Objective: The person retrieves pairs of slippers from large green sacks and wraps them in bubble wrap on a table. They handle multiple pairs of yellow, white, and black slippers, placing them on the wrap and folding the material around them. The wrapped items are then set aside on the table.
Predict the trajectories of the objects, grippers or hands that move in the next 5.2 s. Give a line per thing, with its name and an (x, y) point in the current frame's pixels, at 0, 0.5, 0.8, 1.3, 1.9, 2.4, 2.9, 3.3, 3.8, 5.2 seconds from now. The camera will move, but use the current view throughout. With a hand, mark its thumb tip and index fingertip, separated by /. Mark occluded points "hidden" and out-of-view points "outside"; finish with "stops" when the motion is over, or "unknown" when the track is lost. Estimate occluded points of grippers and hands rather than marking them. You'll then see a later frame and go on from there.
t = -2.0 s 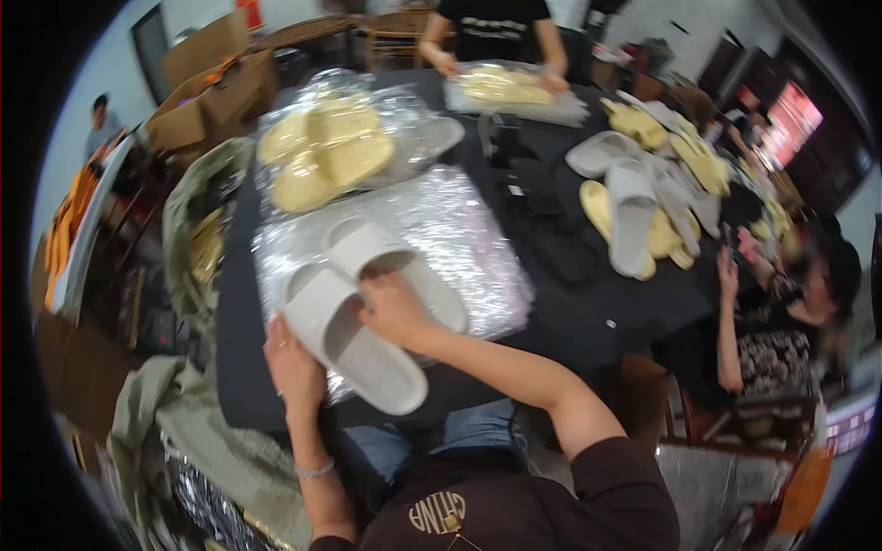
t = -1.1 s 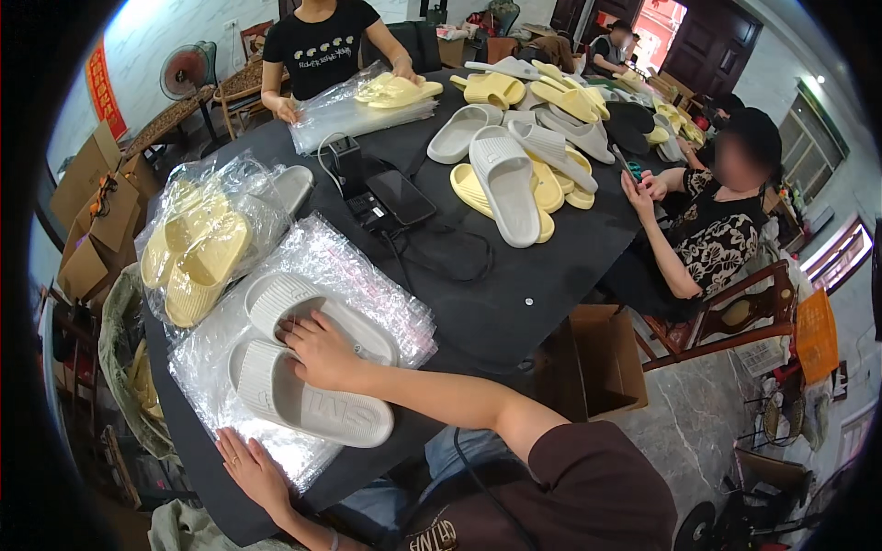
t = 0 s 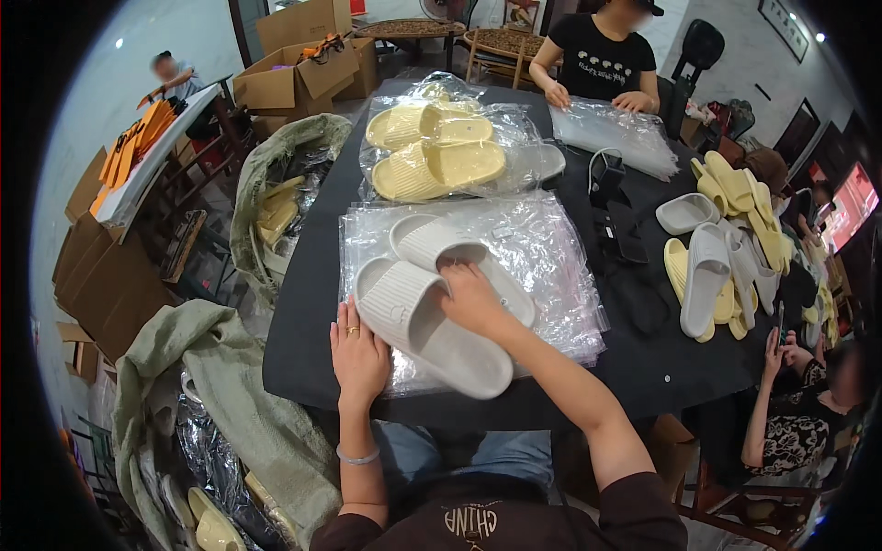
pair of light gray slippers: (441, 303) (511, 290) (648, 252) (719, 238) (740, 227) (728, 232) stops
pair of yellow slippers: (215, 523) (215, 523) (215, 523) (215, 523) (215, 523) (215, 523) (215, 523) (215, 523) (189, 536) (454, 279)
clear plastic bag: hidden hidden hidden hidden hidden (219, 535) (219, 535) (219, 535) (189, 542) (455, 284)
right hand: (444, 294)/(442, 273) (508, 270)/(510, 257) (650, 261)/(657, 230) (692, 249)/(704, 230) (722, 280)/(728, 265) (581, 182)/(580, 164) (415, 260)/(410, 247) (415, 253)/(408, 242) (418, 254)/(412, 244) (530, 258)/(538, 229)

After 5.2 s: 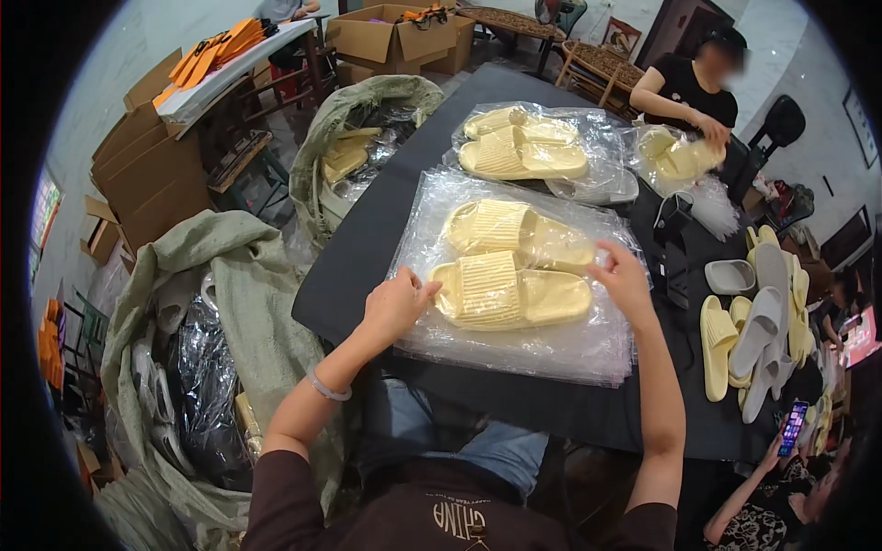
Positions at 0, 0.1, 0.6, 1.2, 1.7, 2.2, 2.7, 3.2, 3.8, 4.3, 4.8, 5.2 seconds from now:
pair of yellow slippers: (513, 266) (510, 264) (512, 266) (510, 261) (516, 268) (510, 268) (616, 306) (688, 195) (530, 271) (529, 265) (559, 259) (574, 266)
clear plastic bag: (513, 271) (512, 270) (516, 271) (522, 268) (526, 276) (521, 276) (519, 278) (535, 277) (526, 278) (532, 277) (525, 274) (519, 276)
left hand: (436, 285)/(411, 289) (435, 289)/(409, 294) (427, 233)/(405, 239) (445, 195)/(437, 204) (451, 196)/(439, 207) (453, 202)/(439, 212) (446, 205)/(433, 212) (455, 197)/(443, 202) (431, 183)/(432, 186) (456, 211)/(446, 192) (435, 181)/(430, 186) (441, 213)/(412, 227)
right hand: (588, 268)/(602, 244) (621, 266)/(631, 236) (623, 254)/(622, 275) (632, 310)/(631, 320) (628, 330)/(612, 321) (517, 287)/(510, 250) (622, 304)/(615, 290) (695, 181)/(687, 184) (537, 246)/(547, 259) (540, 243)/(553, 255) (567, 239)/(578, 250) (577, 246)/(592, 257)

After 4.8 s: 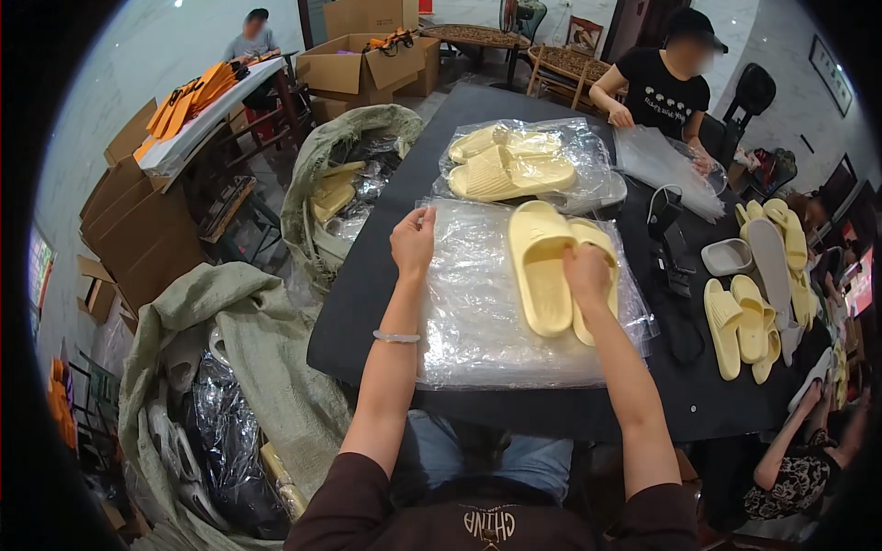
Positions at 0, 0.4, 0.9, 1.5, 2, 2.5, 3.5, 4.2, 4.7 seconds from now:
pair of yellow slippers: (562, 270) (578, 274) (580, 279) (494, 313) (571, 306) (576, 305) (509, 277) (697, 292) (756, 293)
clear plastic bag: (531, 289) (525, 292) (508, 296) (518, 295) stops
left hand: (432, 210)/(427, 215) (445, 242)/(418, 259) (439, 360)/(426, 376) (456, 331)/(452, 302) (453, 327)/(438, 295) (497, 261)/(498, 232) (450, 246)/(444, 216) (446, 236)/(435, 215) (449, 236)/(436, 216)
right hand: (568, 249)/(579, 258) (578, 254)/(594, 263) (578, 255)/(593, 263) (483, 291)/(496, 291) (568, 287)/(578, 295) (575, 284)/(589, 289) (503, 259)/(515, 263) (704, 275)/(709, 279) (697, 222)/(702, 209)

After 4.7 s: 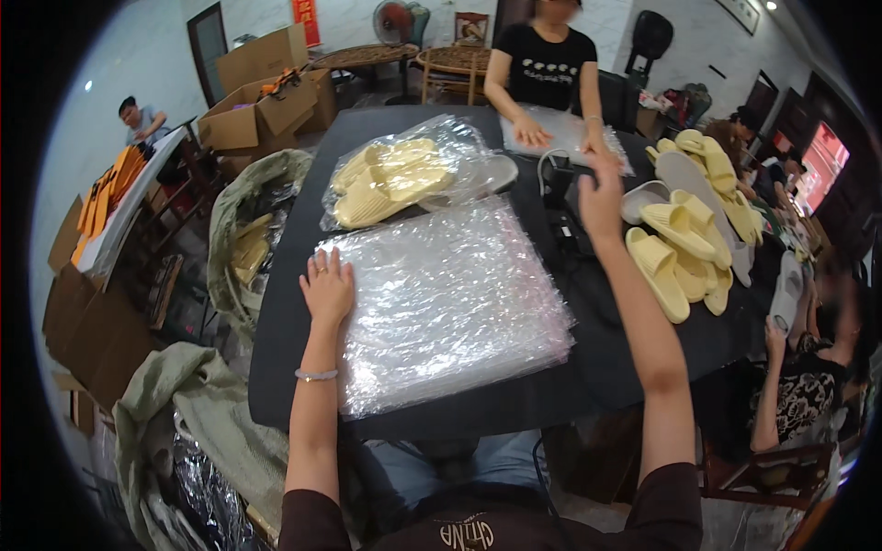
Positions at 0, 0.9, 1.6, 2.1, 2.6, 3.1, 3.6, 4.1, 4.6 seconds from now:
pair of light gray slippers: hidden (177, 531) (172, 526) (146, 515) (141, 301) (412, 297) (415, 293) (413, 293) (422, 288)
clear plastic bag: hidden (180, 533) (174, 526) (147, 514) (149, 291) (420, 299) (424, 298) (414, 296) (422, 291)
left hand: (345, 268)/(331, 251) (314, 272)/(307, 264) (186, 543)/(171, 539) (149, 533)/(141, 528) (131, 378)/(107, 370) (321, 380)/(341, 354) (339, 373)/(331, 379) (310, 272)/(301, 280) (332, 266)/(315, 267)
right hand: (586, 178)/(589, 163) (453, 225)/(423, 227) (444, 226)/(423, 222) (443, 228)/(424, 224) (430, 189)/(383, 203) (560, 220)/(548, 231) (536, 276)/(526, 263) (503, 206)/(498, 239) (488, 199)/(476, 229)

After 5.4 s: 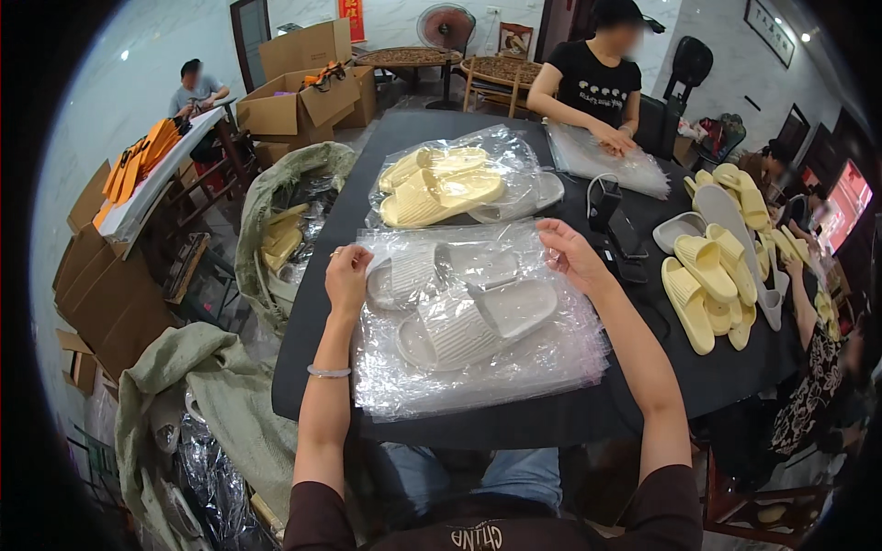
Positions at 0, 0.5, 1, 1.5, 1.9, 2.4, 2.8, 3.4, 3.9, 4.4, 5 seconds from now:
pair of light gray slippers: (462, 299) (459, 300) (462, 303) (458, 304) (476, 299) (661, 241) (446, 262) (475, 311) (519, 301) (482, 303) (480, 305)
clear plastic bag: (466, 306) (469, 305) (480, 314) (478, 312) (483, 316) (481, 325) stops
left hand: (368, 256)/(363, 255) (357, 252)/(349, 247) (383, 264)/(378, 256) (384, 264)/(378, 248) (391, 274)/(379, 253) (416, 294)/(392, 260) (420, 289)/(405, 256) (409, 288)/(408, 261) (382, 270)/(367, 250) stops
right hand: (543, 235)/(535, 228) (550, 253)/(543, 248) (484, 316)/(466, 274) (452, 304)/(445, 286) (495, 296)/(480, 284) (667, 225)/(669, 211) (483, 232)/(479, 193) (472, 290)/(477, 285) (524, 283)/(533, 275) (476, 286)/(482, 276) (468, 290)/(476, 277)

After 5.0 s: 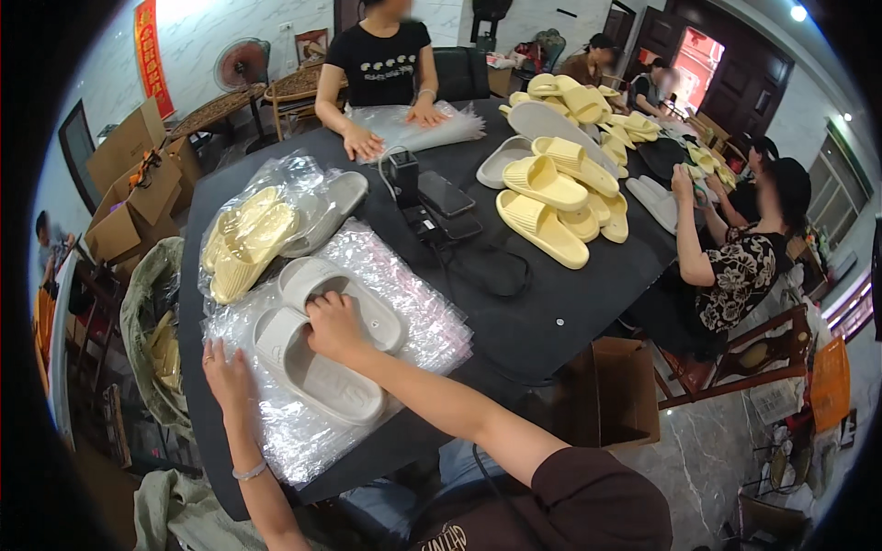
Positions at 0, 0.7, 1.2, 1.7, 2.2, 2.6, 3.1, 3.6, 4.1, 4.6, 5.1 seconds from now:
pair of light gray slippers: (328, 337) (326, 338) (321, 339) (322, 340) (325, 339) (353, 311) (323, 352) (399, 285) (503, 157) stops
left hand: (233, 355)/(217, 340) (216, 333)/(207, 339) (212, 338)/(197, 331) (272, 447)/(249, 418) (251, 355)/(232, 340) (256, 354)/(234, 339) unknown
right hand: (310, 330)/(310, 314) (306, 338)/(309, 316) (300, 332)/(303, 318) (304, 332)/(309, 317) (307, 328)/(312, 309) (342, 295)/(348, 279) (311, 339)/(308, 320) (416, 267)/(409, 251) (439, 143)/(433, 130) (282, 339)/(279, 332) (292, 326)/(286, 320)

